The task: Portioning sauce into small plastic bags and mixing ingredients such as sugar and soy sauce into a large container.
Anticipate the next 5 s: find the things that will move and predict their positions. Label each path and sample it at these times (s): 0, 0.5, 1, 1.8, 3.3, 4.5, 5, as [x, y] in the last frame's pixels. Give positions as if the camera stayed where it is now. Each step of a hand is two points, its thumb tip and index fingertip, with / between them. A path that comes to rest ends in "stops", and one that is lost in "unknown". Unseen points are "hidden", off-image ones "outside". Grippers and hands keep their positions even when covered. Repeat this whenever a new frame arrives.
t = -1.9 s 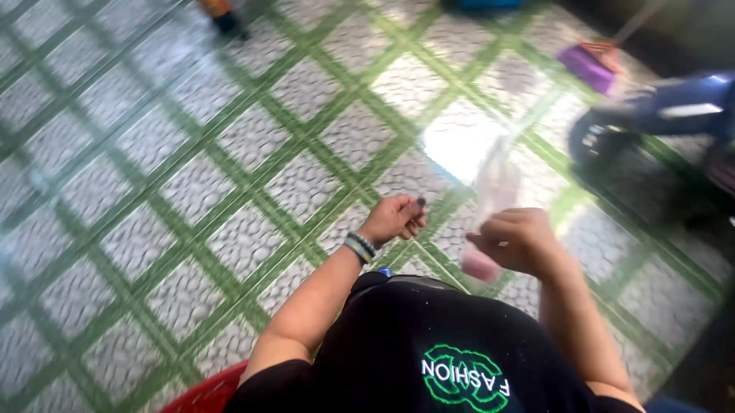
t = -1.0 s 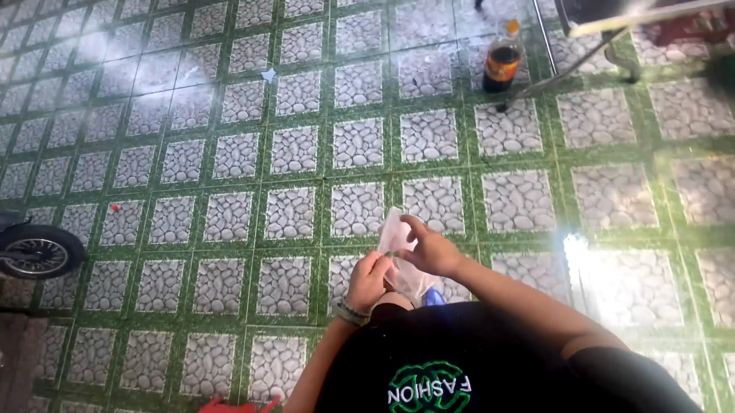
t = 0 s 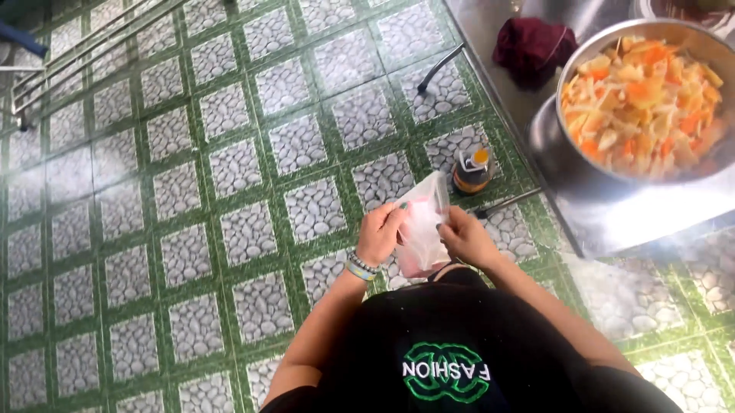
clear plastic bag of small zip bags: [421, 227] [459, 38] outside [521, 25] [517, 30] hidden outside
left hand: [401, 212]/[407, 220] outside/[429, 4] outside outside outside unknown
right hand: [442, 228]/[438, 215] outside outside outside outside outside outside

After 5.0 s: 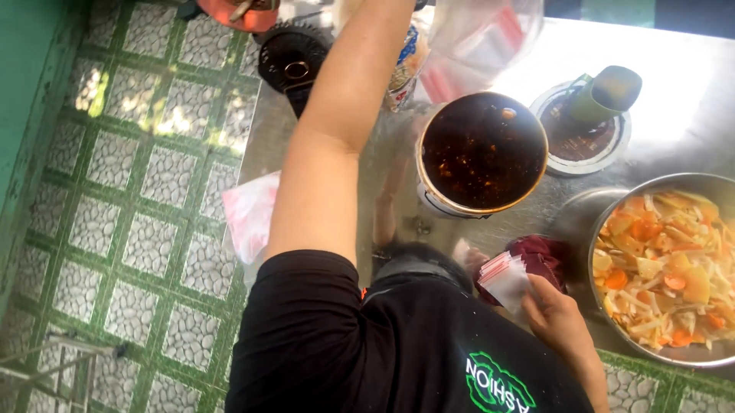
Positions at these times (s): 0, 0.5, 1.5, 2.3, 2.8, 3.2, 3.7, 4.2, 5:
clear plastic bag of small zip bags: [477, 46] [472, 64] [457, 87] stops
stack of small zip bags: [505, 279] [487, 281] [457, 246] [474, 243] stops
small zip bag: hidden hidden [422, 251] [444, 249] [458, 275] [457, 260] [469, 260] [448, 261] [430, 246]
left hand: [413, 3]/[410, 0] [434, 64]/[438, 56] [412, 241]/[414, 238] [440, 243]/[443, 245] [454, 267]/[453, 272] [456, 269]/[452, 267] [466, 282]/[472, 275] [444, 271]/[442, 265] [423, 251]/[422, 245]
right hand: [525, 297]/[523, 278] [511, 297]/[503, 278] [463, 248]/[467, 235] [456, 265]/[455, 257] [464, 273]/[460, 269] [463, 260]/[465, 256] [476, 264]/[477, 261] [587, 142]/[578, 148] [595, 140]/[607, 138]

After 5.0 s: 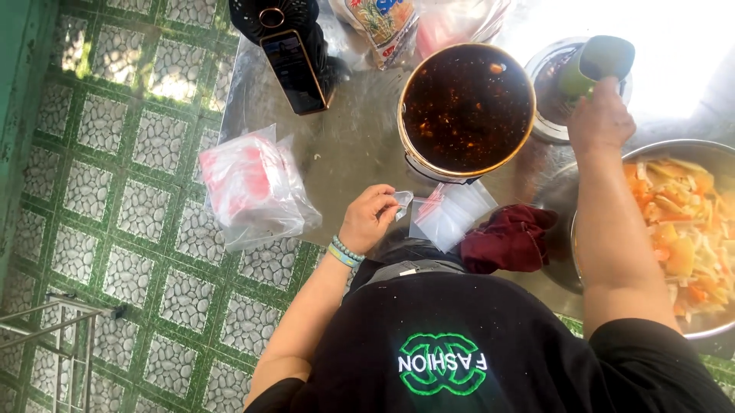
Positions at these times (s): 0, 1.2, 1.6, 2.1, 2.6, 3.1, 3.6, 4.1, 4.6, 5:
small zip bag: [401, 203] [384, 189] [384, 184] [391, 180] [405, 162] [409, 159] [410, 159] [395, 164] [400, 177] [401, 194]
green plastic measuring cup: [597, 67] [469, 100] [467, 112] [474, 111] [465, 96] [439, 114] [444, 109] [473, 89] [453, 138] [453, 138]
left hand: [394, 209]/[393, 203] [379, 198]/[377, 193] [380, 195]/[378, 192] [387, 189]/[385, 187] [400, 168]/[398, 163] [402, 167]/[401, 160] [403, 163]/[402, 156] [388, 168]/[387, 165] [394, 182]/[392, 179] [390, 192]/[394, 173]
right hand: [582, 98]/[594, 95] [490, 135]/[498, 135] [501, 110]/[514, 103] [486, 135]/[495, 130] [510, 103]/[527, 95] [487, 133]/[494, 131] [492, 133]/[501, 126] [515, 102]/[520, 96] [426, 180]/[421, 159] [423, 202]/[415, 196]

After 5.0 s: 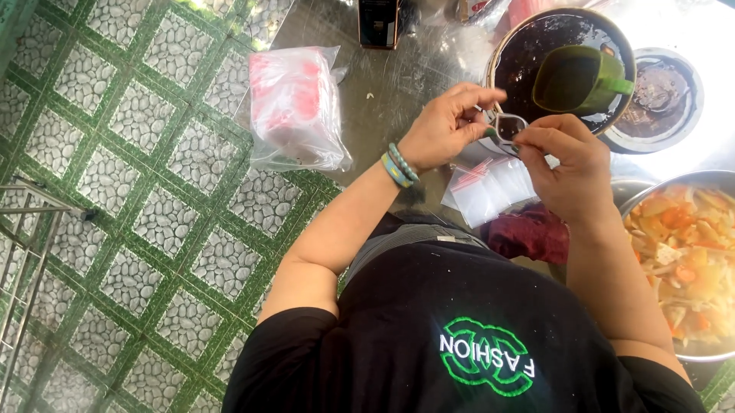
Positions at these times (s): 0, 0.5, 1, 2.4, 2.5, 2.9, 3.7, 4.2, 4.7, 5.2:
small zip bag: [505, 130] [511, 144] [506, 153] [405, 79] stops
small zip bag: hidden hidden hidden hidden [469, 183] [464, 173] [478, 182] [490, 176] [472, 147] [489, 130]
green plastic measuring cup: [577, 80] [577, 80] [577, 80] [577, 80] [577, 80] [577, 80] [577, 80] [577, 80] [586, 86] [595, 72]
left hand: [488, 128]/[501, 107] [498, 137]/[497, 133] [499, 152]/[501, 147] [441, 140]/[439, 140] [451, 164]/[448, 167] [460, 170]/[463, 172] [472, 184]/[468, 190] [476, 187]/[482, 181] [470, 146]/[469, 141] [482, 133]/[485, 123]
right hand: [522, 146]/[521, 136] [529, 152]/[552, 116] [516, 158]/[529, 119] [479, 183]/[479, 172] [478, 182]/[477, 176] [468, 183]/[471, 174] [480, 185]/[484, 178] [499, 180]/[500, 174] [594, 122]/[621, 99] [577, 107]/[587, 101]

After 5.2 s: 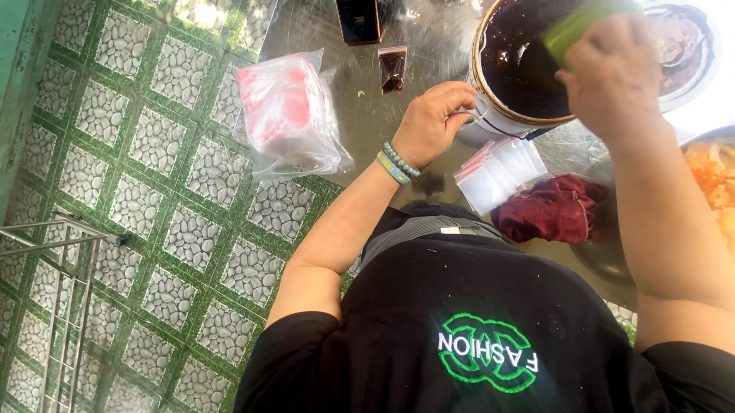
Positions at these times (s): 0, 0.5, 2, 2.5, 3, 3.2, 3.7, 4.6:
small zip bag: [474, 112] [498, 89] [495, 93] [492, 103] [490, 127] [496, 132] [491, 148] [418, 79]
green plastic measuring cup: [580, 34] [593, 26] [580, 35] [574, 42] stops
left hand: [468, 116]/[469, 106] [486, 98]/[484, 91] [479, 101]/[476, 95] [477, 113]/[479, 101] [474, 125]/[472, 120] [481, 128]/[480, 122] [486, 143]/[487, 138] [448, 129]/[451, 117]
right hand: [569, 74]/[578, 66] [627, 44]/[651, 35] [611, 48]/[631, 33] [492, 122]/[491, 114] [503, 130]/[515, 103] [504, 136]/[514, 101] [494, 141]/[500, 109] [484, 172]/[484, 160]

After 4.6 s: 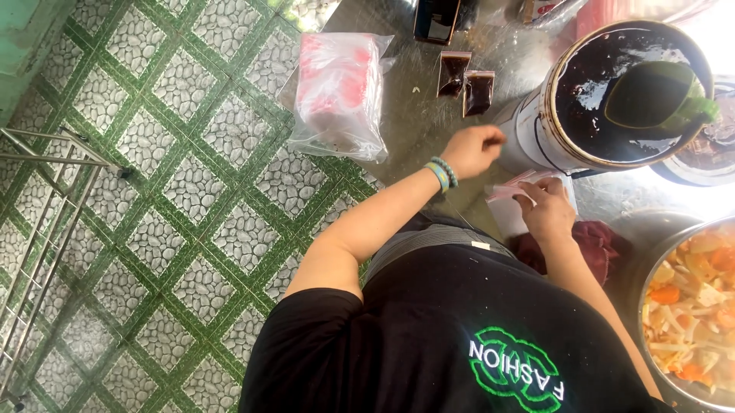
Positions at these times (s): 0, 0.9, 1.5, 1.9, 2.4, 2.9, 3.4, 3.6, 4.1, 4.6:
small zip bag: [511, 189] [515, 167] [518, 173] [520, 178] [516, 181] [521, 179] [538, 145] [536, 133] [554, 131] [569, 123]
green plastic measuring cup: [657, 96] [657, 96] [657, 96] [657, 96] [657, 96] [657, 96] [657, 96] [654, 96] [658, 89] [675, 79]
left hand: [497, 150]/[502, 139] [508, 162]/[499, 168] [517, 172]/[509, 170] [518, 176]/[514, 176] [516, 179]/[507, 184] [515, 186]/[518, 179] [535, 156]/[532, 148] [526, 136]/[529, 131] [538, 135]/[540, 133] [556, 128]/[561, 120]
right hand: [518, 200]/[522, 189] [531, 176]/[530, 170] [512, 184]/[520, 168] [520, 187]/[519, 177] [515, 185]/[518, 176] [530, 185]/[530, 177] [630, 144]/[652, 130] [672, 122]/[701, 112] [645, 120]/[665, 121] [699, 120]/[733, 106]

